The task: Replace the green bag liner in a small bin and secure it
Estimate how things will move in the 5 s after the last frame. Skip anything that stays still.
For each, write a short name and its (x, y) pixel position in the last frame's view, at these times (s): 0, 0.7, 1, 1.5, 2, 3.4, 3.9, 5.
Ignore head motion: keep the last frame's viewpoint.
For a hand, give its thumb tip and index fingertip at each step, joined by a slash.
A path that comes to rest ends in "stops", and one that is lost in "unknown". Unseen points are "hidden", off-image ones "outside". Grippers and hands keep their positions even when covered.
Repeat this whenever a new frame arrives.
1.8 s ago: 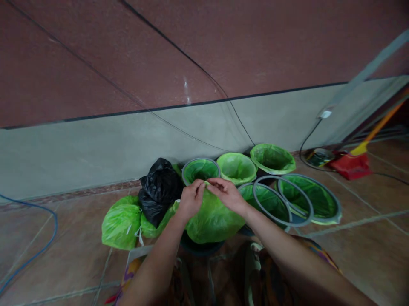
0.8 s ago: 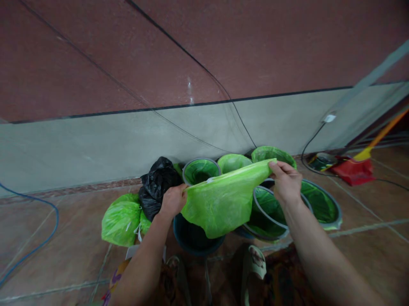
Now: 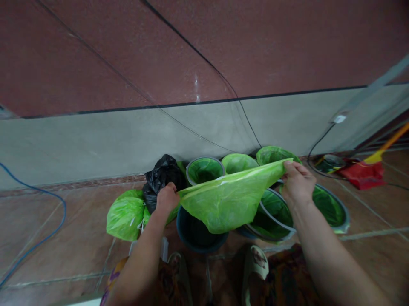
green plastic bin liner: (227, 201) (223, 195) (224, 195) (221, 200) (229, 208) (241, 187) (214, 199) (224, 211)
left hand: (174, 194)/(177, 192) (168, 183)/(170, 182) (175, 185)/(173, 181) (192, 180)/(193, 180) (210, 177)/(209, 171) (184, 184)/(186, 184) (177, 187)/(179, 187) unknown
right hand: (286, 162)/(286, 165) (287, 163)/(289, 165) (287, 165)/(289, 167) (242, 177)/(245, 162) (214, 188)/(211, 184) (314, 158)/(315, 161) (241, 173)/(241, 176) (197, 236)/(193, 238)

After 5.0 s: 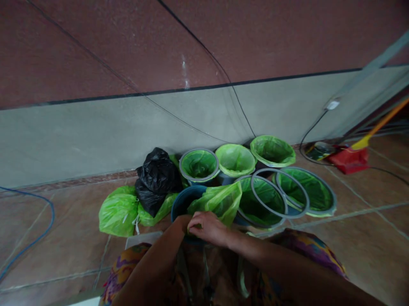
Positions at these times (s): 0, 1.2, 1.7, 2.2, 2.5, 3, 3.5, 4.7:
green plastic bin liner: (217, 204) (193, 217) (192, 221) (194, 219) (198, 224) (195, 221) (197, 218) (203, 212)
right hand: (190, 230)/(186, 232) (215, 203)/(214, 196) (214, 197)/(213, 195) (220, 203)/(219, 204) (211, 197)/(210, 203) (209, 199)/(206, 196) unknown

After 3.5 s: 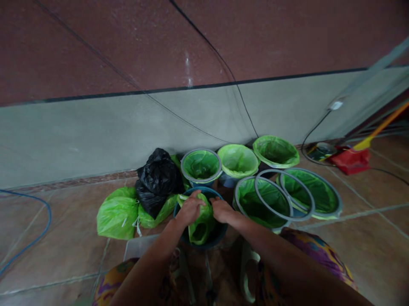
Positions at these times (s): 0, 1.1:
green plastic bin liner: (201, 221) (207, 214)
left hand: (198, 205)/(206, 206) (192, 197)/(191, 199)

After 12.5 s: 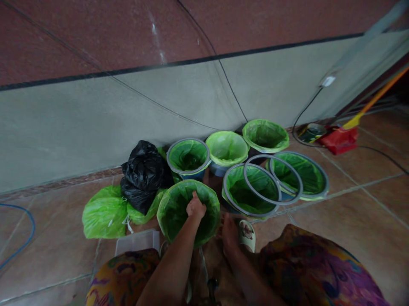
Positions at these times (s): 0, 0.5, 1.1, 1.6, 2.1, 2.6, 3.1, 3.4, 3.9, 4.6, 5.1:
green plastic bin liner: hidden hidden (188, 215) (192, 217) (187, 211) (181, 212) (184, 213) (185, 214) (183, 216) (184, 217) (182, 208)
small dark blue bin: (189, 217) (189, 217) (189, 217) (193, 219) (187, 213) (182, 215) (185, 215) (186, 216) (184, 218) (184, 220) (182, 210)

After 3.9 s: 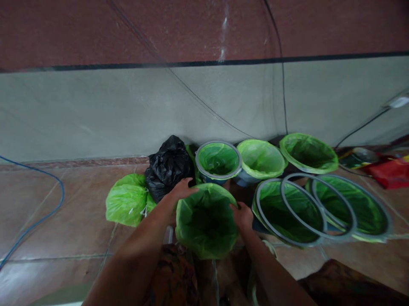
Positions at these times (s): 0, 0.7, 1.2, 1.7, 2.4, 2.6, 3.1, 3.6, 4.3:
green plastic bin liner: (207, 221) (207, 223) (206, 212) (206, 216) stops
small dark blue bin: (207, 224) (207, 225) (206, 215) (206, 219) stops
left hand: (197, 190)/(192, 179) (199, 191)/(197, 191) (195, 190)/(193, 178) (200, 184)/(201, 180) (195, 192)/(197, 194) (197, 188)/(200, 190) (205, 185)/(204, 185) (198, 187)/(197, 173) (198, 188)/(197, 183)
right hand: (232, 205)/(234, 205) (222, 193)/(222, 193) (229, 200)/(230, 199) (221, 190)/(224, 184) (220, 199)/(217, 194) (221, 194)/(219, 191) (214, 187)/(214, 185) (217, 188)/(217, 186) (221, 190)/(224, 184)

